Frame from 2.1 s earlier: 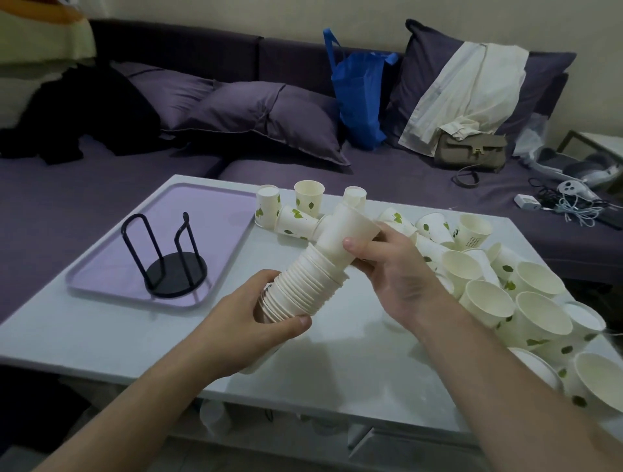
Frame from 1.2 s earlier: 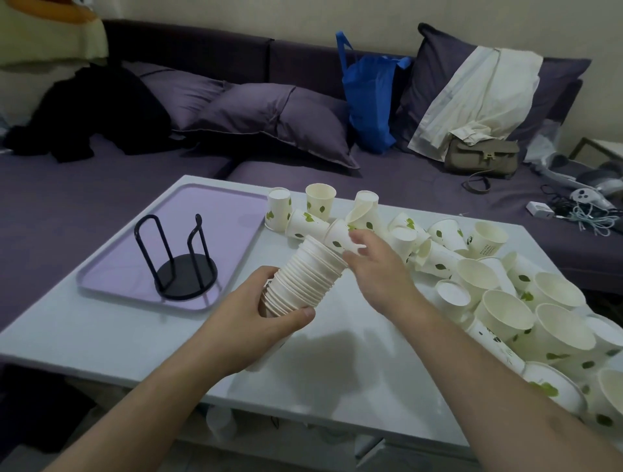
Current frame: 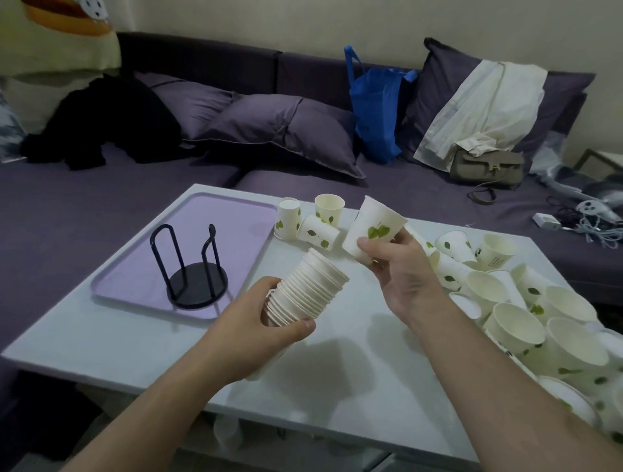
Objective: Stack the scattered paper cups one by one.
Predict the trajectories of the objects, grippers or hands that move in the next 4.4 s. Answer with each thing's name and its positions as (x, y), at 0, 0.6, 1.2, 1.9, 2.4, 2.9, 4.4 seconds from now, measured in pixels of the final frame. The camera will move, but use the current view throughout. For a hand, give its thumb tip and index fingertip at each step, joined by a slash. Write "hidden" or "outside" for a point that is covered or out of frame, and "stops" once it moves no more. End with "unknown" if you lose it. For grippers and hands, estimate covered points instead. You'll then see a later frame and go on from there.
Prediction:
stack of nested paper cups: (300, 300) (302, 294) (302, 290) (301, 294) (302, 296) (293, 298) (284, 289)
leaf-print paper cup: (373, 231) (339, 250) hidden hidden hidden hidden hidden
leaf-print paper cup: hidden hidden (360, 265) (374, 235) (338, 251) (319, 261) hidden
leaf-print paper cup: (318, 233) (318, 233) (318, 233) (318, 233) (318, 233) (318, 233) (377, 247)
left hand: (314, 322)/(296, 293) (316, 322)/(297, 288) (312, 315)/(293, 288) (312, 321)/(293, 291) (313, 328)/(295, 293) (307, 326)/(287, 293) (292, 321)/(276, 285)
right hand: (357, 247)/(363, 224) (353, 230)/(349, 218) (364, 268)/(363, 230) (380, 222)/(390, 214) (344, 250)/(330, 238) (327, 252)/(309, 248) (381, 243)/(385, 234)

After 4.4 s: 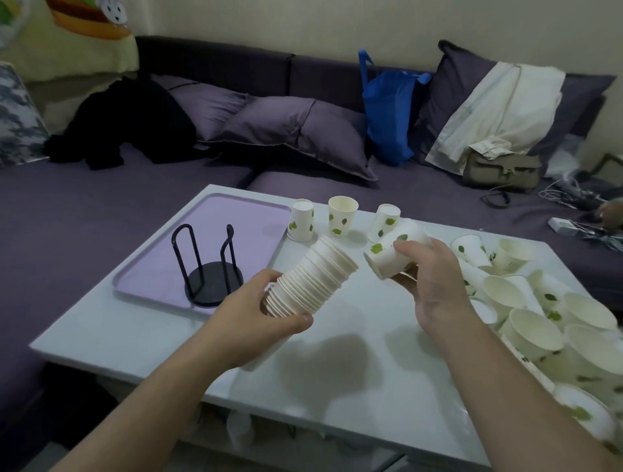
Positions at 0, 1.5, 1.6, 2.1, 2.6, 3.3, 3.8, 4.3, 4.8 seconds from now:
stack of nested paper cups: (303, 290) (264, 260) (260, 256) (269, 254) (318, 287) (327, 286) (322, 285) (289, 259) (292, 258)
leaf-print paper cup: (301, 221) hidden hidden (329, 222) (430, 224) (375, 239) (355, 251) hidden hidden
left hand: (310, 321)/(294, 286) (281, 274)/(261, 259) (275, 268)/(256, 254) (284, 265)/(266, 250) (326, 323)/(309, 284) (333, 324)/(317, 280) (329, 324)/(310, 281) (304, 280)/(284, 256) (303, 285)/(286, 259)
right hand: (398, 246)/(402, 238) (299, 233)/(298, 197) (291, 229)/(290, 194) (320, 236)/(331, 224) (410, 237)/(407, 224) (392, 237)/(378, 216) (373, 236)/(350, 233) (341, 227)/(341, 187) (347, 219)/(348, 198)

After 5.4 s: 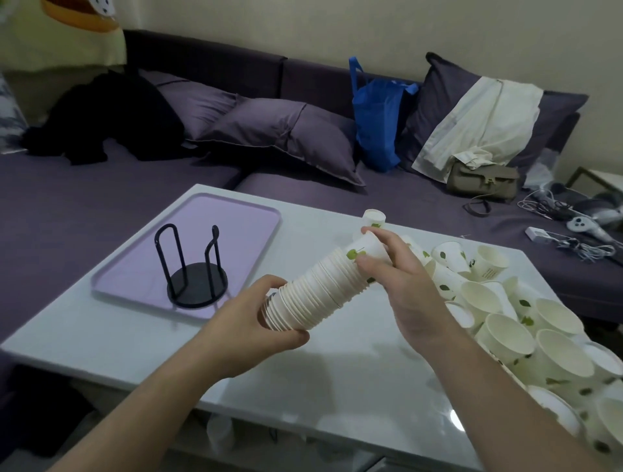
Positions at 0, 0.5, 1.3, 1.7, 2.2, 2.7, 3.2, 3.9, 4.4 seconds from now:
stack of nested paper cups: (308, 297) (301, 290) (295, 270) (305, 278) (318, 305) (327, 300) stops
leaf-print paper cup: (365, 256) (337, 257) hidden hidden hidden hidden hidden hidden hidden
leaf-print paper cup: (373, 221) (373, 221) (358, 233) (385, 245) (409, 241) (378, 263) hidden hidden hidden
paper cup with dark print: (392, 258) (392, 258) (392, 258) hidden hidden hidden hidden (393, 298) (403, 242)
left hand: (307, 340)/(296, 294) (305, 329)/(291, 289) (301, 299)/(285, 269) (309, 314)/(293, 277) (314, 347)/(304, 304) (322, 345)/(310, 303) (320, 336)/(305, 297) (319, 333)/(306, 294) (319, 342)/(309, 299)
right hand: (360, 258)/(358, 230) (339, 260)/(327, 247) (363, 242)/(364, 217) (392, 232)/(378, 241) (403, 255)/(400, 239) (398, 250)/(376, 240) (384, 254)/(387, 235) (393, 301)/(395, 282) (419, 227)/(391, 239)

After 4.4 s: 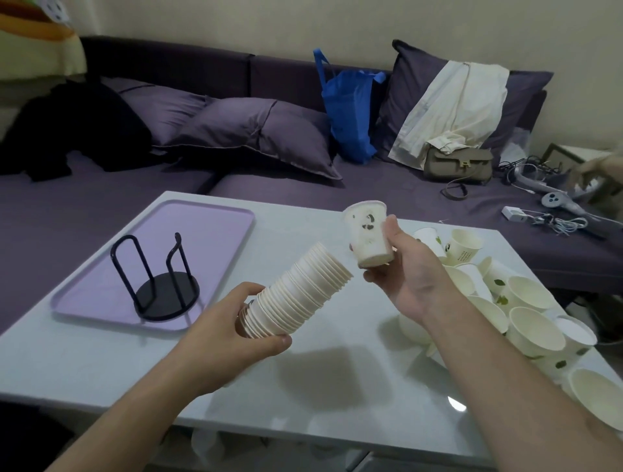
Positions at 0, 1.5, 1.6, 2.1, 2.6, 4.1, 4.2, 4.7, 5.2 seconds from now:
stack of nested paper cups: (290, 299) (299, 298) (297, 298) (296, 296) (304, 299) (322, 310) (324, 313) (325, 318) (330, 313)
white paper cup: (415, 328) (421, 324) (421, 324) (386, 253) (381, 240) hidden hidden hidden hidden
paper cup with dark print: (461, 368) (461, 368) (461, 368) (461, 368) (461, 368) (461, 368) (470, 391) (419, 271) (398, 292)
left hand: (288, 345)/(276, 301) (298, 343)/(285, 301) (296, 344)/(283, 302) (294, 342)/(282, 302) (303, 348)/(290, 304) (318, 360)/(305, 312) (320, 366)/(307, 314) (322, 370)/(308, 318) (320, 366)/(309, 319)
right hand: (384, 217)/(359, 232) (434, 303)/(407, 282) (438, 302)/(407, 283) (397, 248)/(395, 255) (367, 268)/(354, 248) (429, 383)/(412, 325) (428, 373)/(411, 324) (423, 245)/(417, 229) (413, 260)/(389, 257)

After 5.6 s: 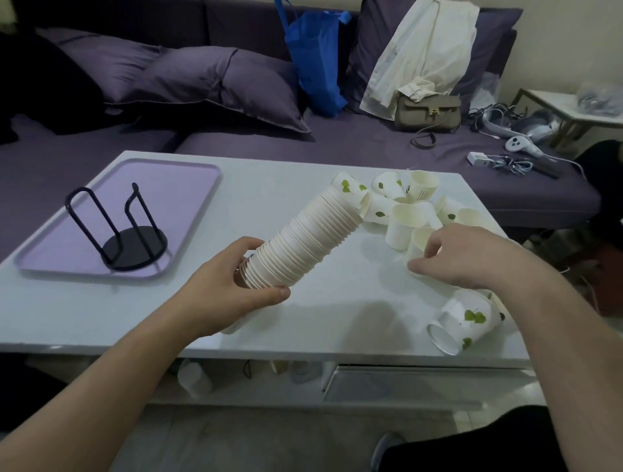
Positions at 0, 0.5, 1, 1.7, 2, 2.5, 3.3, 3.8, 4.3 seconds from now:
stack of nested paper cups: (294, 248) (312, 254) (308, 258) (309, 260) (312, 260) (319, 256) (326, 262) (327, 272) (331, 264)
leaf-print paper cup: (463, 321) (466, 330) (419, 259) (368, 225) (372, 226) hidden hidden hidden hidden
leaf-print paper cup: (524, 298) (524, 298) (524, 298) (524, 298) (524, 298) (524, 298) (453, 253) (430, 224) (392, 228)
left hand: (288, 294)/(275, 253) (303, 304)/(290, 258) (297, 306)/(286, 263) (298, 308)/(287, 265) (300, 308)/(289, 263) (305, 305)/(295, 259) (307, 312)/(299, 267) (308, 325)/(302, 272) (307, 315)/(301, 267)
right hand: (410, 264)/(433, 269) (439, 337)/(447, 289) (423, 240)/(415, 236) (384, 230)/(378, 221) (388, 230)/(379, 223) (483, 294)/(516, 284) (460, 215)/(456, 232) (444, 182)/(425, 187) (401, 200)/(370, 198)

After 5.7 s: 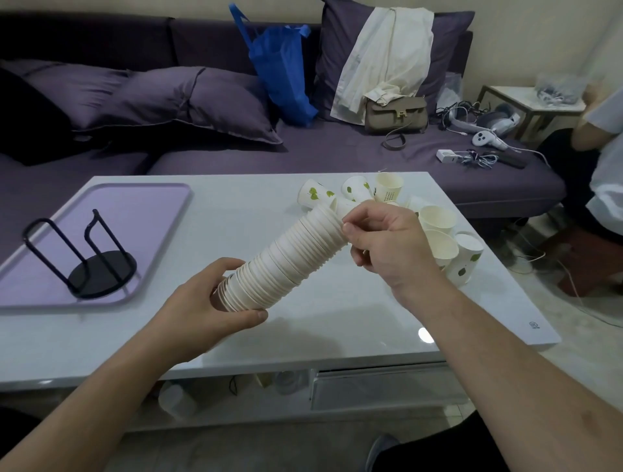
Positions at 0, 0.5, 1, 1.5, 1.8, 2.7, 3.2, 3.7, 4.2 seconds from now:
leaf-print paper cup: (440, 249) (407, 244) (386, 241) (333, 218) (337, 220) hidden hidden hidden hidden
leaf-print paper cup: (463, 257) (463, 257) (463, 257) (463, 257) (463, 257) (432, 270) (412, 218) (394, 195) (346, 207)
right hand: (348, 233)/(347, 233) (403, 241)/(404, 232) (399, 223)/(393, 230) (354, 222)/(351, 232) (368, 216)/(357, 227) (435, 267)/(455, 243) (418, 215)/(419, 217) (378, 217)/(376, 195) (364, 198)/(351, 183)

